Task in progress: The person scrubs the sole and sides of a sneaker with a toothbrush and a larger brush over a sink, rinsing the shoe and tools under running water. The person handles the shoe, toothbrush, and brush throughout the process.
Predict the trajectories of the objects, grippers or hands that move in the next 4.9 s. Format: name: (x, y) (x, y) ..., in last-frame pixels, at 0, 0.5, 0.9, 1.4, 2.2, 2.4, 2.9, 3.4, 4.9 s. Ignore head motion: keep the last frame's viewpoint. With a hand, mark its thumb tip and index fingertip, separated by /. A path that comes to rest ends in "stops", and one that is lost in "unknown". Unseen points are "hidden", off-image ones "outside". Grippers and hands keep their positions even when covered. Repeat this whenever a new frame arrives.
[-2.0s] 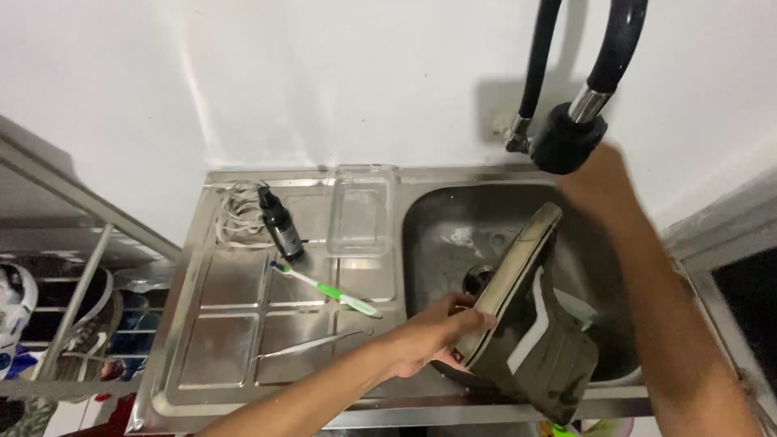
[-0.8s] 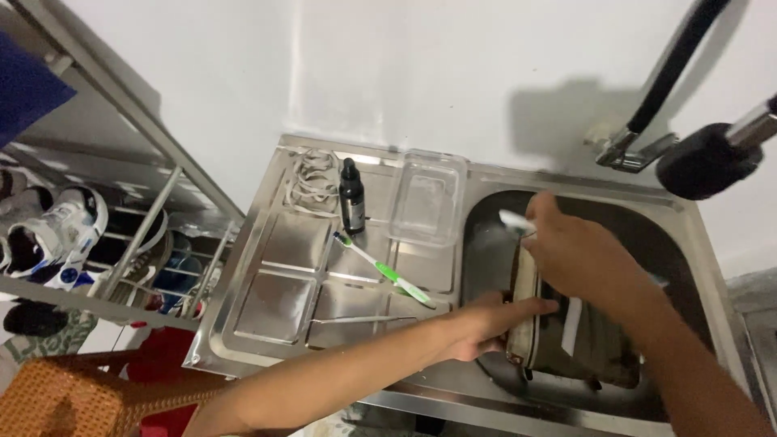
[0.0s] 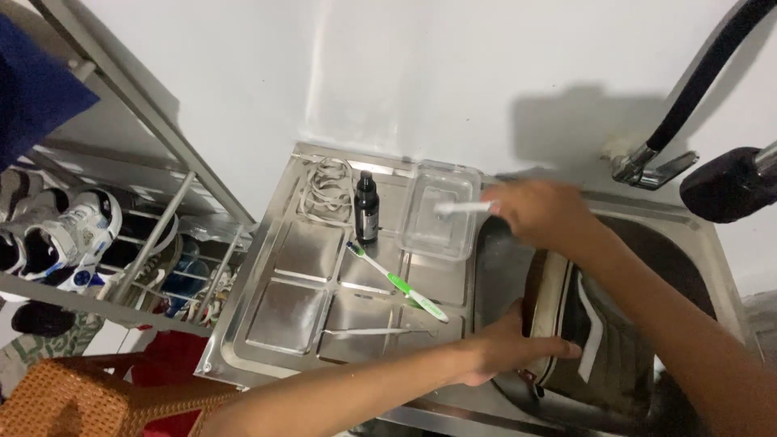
olive high-top sneaker with brown sole: (583, 328) (583, 323) (586, 308) (584, 308) (585, 305) (583, 303) (579, 307) (580, 311) (578, 302)
white toothbrush: (471, 208) (567, 217) (610, 259) (615, 264) (585, 284) (571, 297) (583, 287) (617, 258) (572, 305)
left hand: (579, 349)/(526, 307) (566, 339)/(537, 280) (575, 348)/(539, 267) (571, 346)/(538, 267) (570, 349)/(538, 269) (567, 347)/(538, 269) (565, 342)/(534, 271) (569, 348)/(542, 272) (570, 351)/(536, 268)
right hand: (499, 200)/(486, 209) (603, 214)/(603, 214) (637, 235)/(656, 250) (648, 239)/(660, 253) (623, 252)/(630, 262) (599, 264)/(623, 284) (622, 263)/(636, 281) (659, 240)/(672, 259) (607, 274)/(611, 287)

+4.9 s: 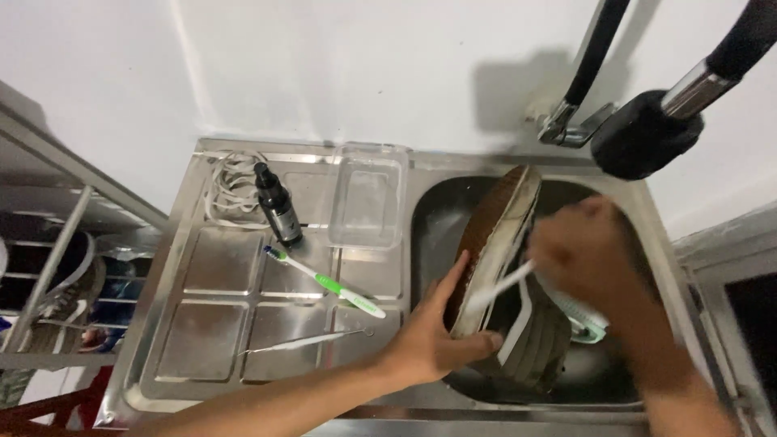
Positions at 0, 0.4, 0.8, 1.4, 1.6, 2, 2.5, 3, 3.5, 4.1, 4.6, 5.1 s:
olive high-top sneaker with brown sole: (507, 282) (511, 281) (510, 283) (509, 289) (508, 285) (506, 286) (512, 290) (518, 289) (499, 277) (495, 283) (493, 286) (478, 271)
white toothbrush: (510, 280) (513, 279) (518, 275) (519, 259) (547, 221) (524, 251) (552, 230) (576, 214) (576, 237) hidden hidden hidden
left hand: (500, 339)/(466, 248) (499, 346)/(481, 251) (497, 338)/(479, 252) (494, 334)/(476, 253) (494, 342)/(481, 259) (490, 334)/(477, 256) (495, 343)/(485, 266) (502, 339)/(489, 260) (484, 316)/(457, 246) (478, 314)/(452, 247) (472, 304)/(447, 254) (444, 288)/(431, 247)
right hand: (540, 244)/(547, 257) (547, 234)/(556, 258) (550, 239)/(559, 261) (556, 231)/(560, 249) (576, 210)/(581, 227) (558, 225)/(565, 243) (592, 212)/(593, 221) (619, 193)/(632, 219) (604, 251)/(606, 263) (536, 306)/(533, 267) (563, 340)/(566, 344) (566, 346)/(570, 331)

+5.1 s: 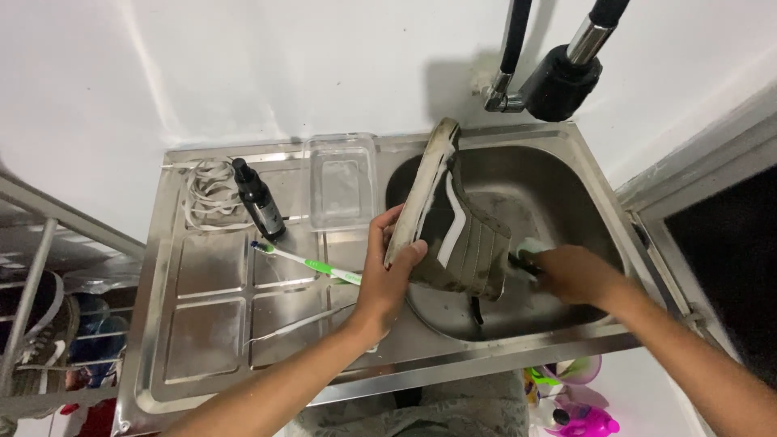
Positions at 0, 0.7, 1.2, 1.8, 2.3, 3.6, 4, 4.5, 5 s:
olive high-top sneaker with brown sole: (449, 225) (485, 279) (478, 271) (480, 271) (472, 240) (467, 241) (470, 234) (469, 240) (472, 231)
black long-handled brush: (527, 265) (524, 173) (412, 159) (385, 170) (502, 197) (487, 201) (490, 203) (483, 207) (526, 166)
left hand: (422, 243)/(405, 213) (454, 287)/(442, 255) (452, 277)/(443, 251) (459, 288)/(446, 241) (464, 279)/(444, 221) (459, 275)/(445, 223) stops
right hand: (535, 285)/(537, 274) (531, 178)/(531, 184) (423, 165)/(425, 157) (402, 157)/(403, 162) (476, 196)/(511, 189) (472, 193)/(484, 190) (468, 204)/(487, 206) (473, 193)/(492, 200) (505, 153)/(516, 177)

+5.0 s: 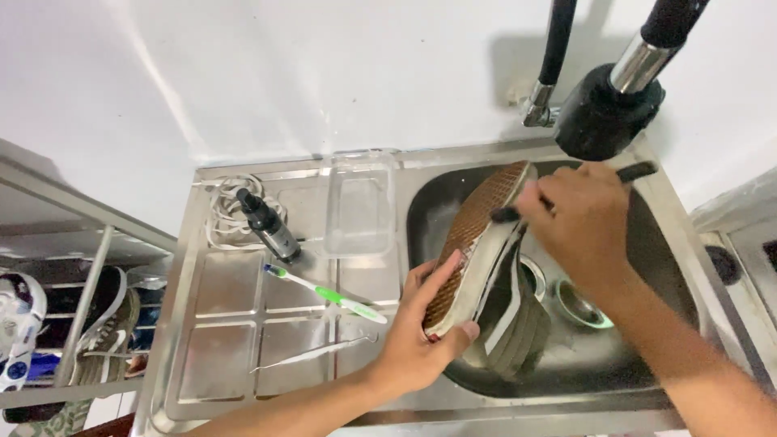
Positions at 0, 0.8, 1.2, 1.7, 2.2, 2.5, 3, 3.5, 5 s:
olive high-top sneaker with brown sole: (489, 273) (477, 268) (474, 261) (488, 280) (483, 273) (481, 278) (485, 292) (482, 274) (511, 287)
black long-handled brush: (561, 198) (520, 248) (518, 249) (545, 212) (534, 242) (508, 259) (518, 234) (515, 263) (595, 165)
right hand: (536, 181)/(549, 211) (486, 234)/(514, 264) (489, 239)/(508, 263) (522, 206)/(535, 220) (489, 250)/(511, 270) (485, 246)/(505, 259) (505, 219)/(525, 237) (482, 252)/(505, 275) (617, 156)/(598, 167)

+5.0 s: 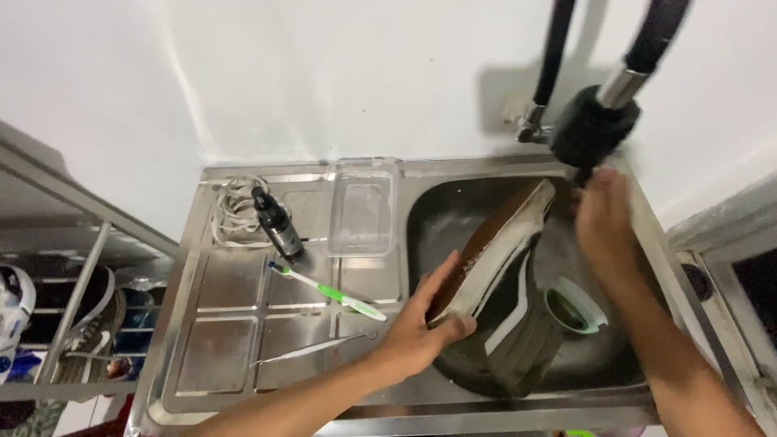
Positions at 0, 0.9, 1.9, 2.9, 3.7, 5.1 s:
olive high-top sneaker with brown sole: (507, 285) (517, 299) (494, 281) (495, 282) (488, 277) (485, 267)
black long-handled brush: (583, 180) (564, 206) (563, 207) (560, 212) (541, 229) (537, 227)
left hand: (472, 319)/(457, 250) (508, 320)/(473, 255) (498, 318)/(465, 250) (499, 318)/(465, 250) (492, 310)/(456, 246) (493, 312)/(455, 240)
right hand: (603, 171)/(585, 182) (533, 209)/(544, 215) (524, 203)/(542, 226) (515, 208)/(527, 224) (498, 233)/(507, 238) (532, 218)/(542, 227)

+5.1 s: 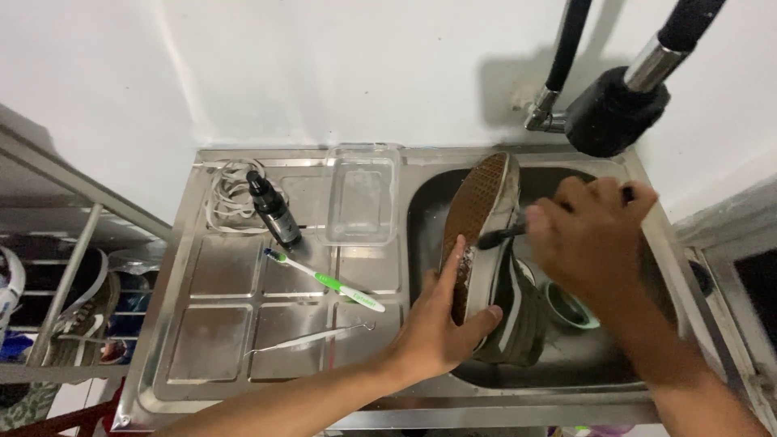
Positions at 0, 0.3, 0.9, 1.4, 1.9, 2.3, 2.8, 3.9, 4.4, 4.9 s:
black long-handled brush: (544, 221) (563, 210) (558, 212) (562, 217) (542, 234) (547, 228) (578, 197) (576, 209) (538, 241) (563, 213)
left hand: (497, 308)/(459, 233) (497, 310)/(458, 237) (493, 309)/(458, 233) (498, 308)/(464, 236) (494, 305)/(457, 234) (491, 302)/(457, 231) (495, 305)/(468, 235) (492, 310)/(470, 244) (490, 304)/(458, 236) (492, 305)/(460, 234)
right hand: (540, 212)/(549, 221) (524, 207)/(566, 213) (532, 196)/(557, 221) (531, 197)/(554, 221) (521, 210)/(540, 248) (521, 210)/(536, 236) (559, 174)/(579, 215) (553, 191)/(568, 221) (521, 218)/(533, 259) (536, 197)/(558, 223)

